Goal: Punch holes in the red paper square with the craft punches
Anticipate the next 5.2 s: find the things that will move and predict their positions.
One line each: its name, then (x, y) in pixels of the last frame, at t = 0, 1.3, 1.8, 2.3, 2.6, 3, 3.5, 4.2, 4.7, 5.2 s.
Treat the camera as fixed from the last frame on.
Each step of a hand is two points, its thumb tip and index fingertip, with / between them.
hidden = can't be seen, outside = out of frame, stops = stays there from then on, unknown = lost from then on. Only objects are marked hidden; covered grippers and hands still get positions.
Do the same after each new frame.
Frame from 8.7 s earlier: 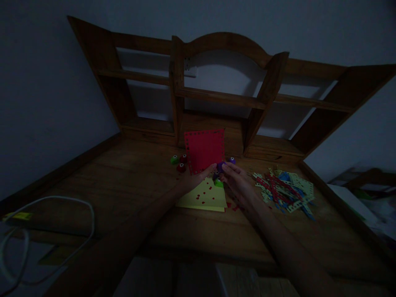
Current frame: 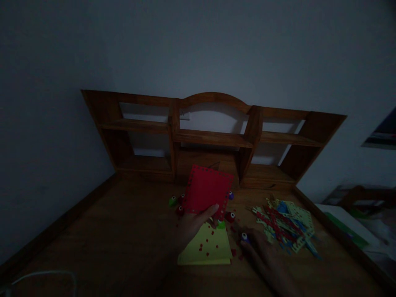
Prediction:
red paper square: hidden (184, 208) (192, 219) (201, 231) (202, 239) (202, 235) (202, 231) stops

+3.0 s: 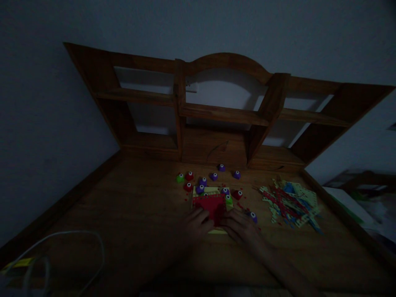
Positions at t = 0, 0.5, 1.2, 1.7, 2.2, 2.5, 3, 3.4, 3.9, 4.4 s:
left hand: (207, 228)/(208, 228) (202, 225)/(206, 224) (204, 224)/(206, 222) (208, 219)/(207, 220) (210, 219)/(207, 222) (213, 221)/(206, 218) (211, 223)/(207, 213) (210, 225)/(205, 211) (199, 224)/(204, 209) (191, 226)/(204, 212)
right hand: (225, 227)/(220, 225) (224, 225)/(218, 223) (225, 222)/(219, 220) (220, 220)/(220, 221) (220, 219)/(219, 219) (217, 221)/(216, 221) (215, 221)/(218, 214) (217, 224)/(219, 214) (223, 225)/(224, 214) (226, 227)/(227, 217)

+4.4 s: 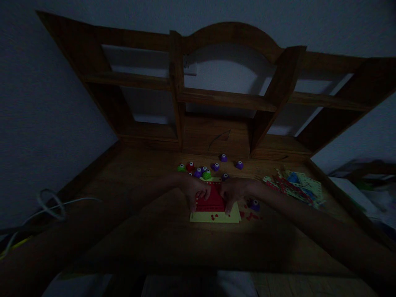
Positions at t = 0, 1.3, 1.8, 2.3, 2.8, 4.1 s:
left hand: (193, 216)/(206, 202) (212, 210)/(210, 213) (215, 215)/(212, 211) (214, 212)/(212, 211) (212, 215)/(209, 210) (216, 214)/(211, 204)
right hand: (228, 217)/(230, 207) (220, 214)/(221, 211) (220, 216)/(221, 211) (220, 213)/(219, 211) (222, 213)/(221, 212) (224, 211)/(221, 211)

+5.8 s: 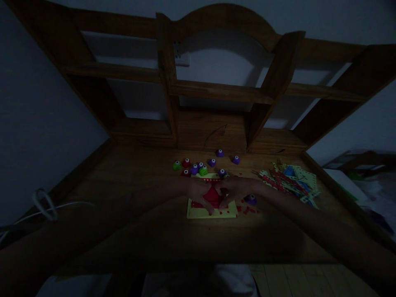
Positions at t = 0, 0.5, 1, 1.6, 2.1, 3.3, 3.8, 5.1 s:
right hand: (222, 210)/(223, 199) (226, 209)/(225, 199) (235, 212)/(225, 199) (198, 211)/(198, 205) (192, 210)/(193, 207) (195, 211)/(195, 209) (198, 210)/(198, 208) (204, 213)/(201, 212)

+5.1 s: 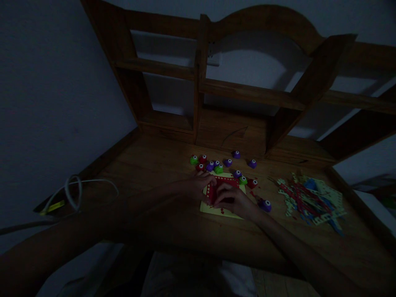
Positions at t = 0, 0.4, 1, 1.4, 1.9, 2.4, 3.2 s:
right hand: (218, 209)/(215, 207) (222, 210)/(217, 206) (226, 212)/(221, 205) (229, 212)/(226, 210) (231, 211)/(227, 209) (234, 212)/(231, 209) (236, 209)/(233, 207)

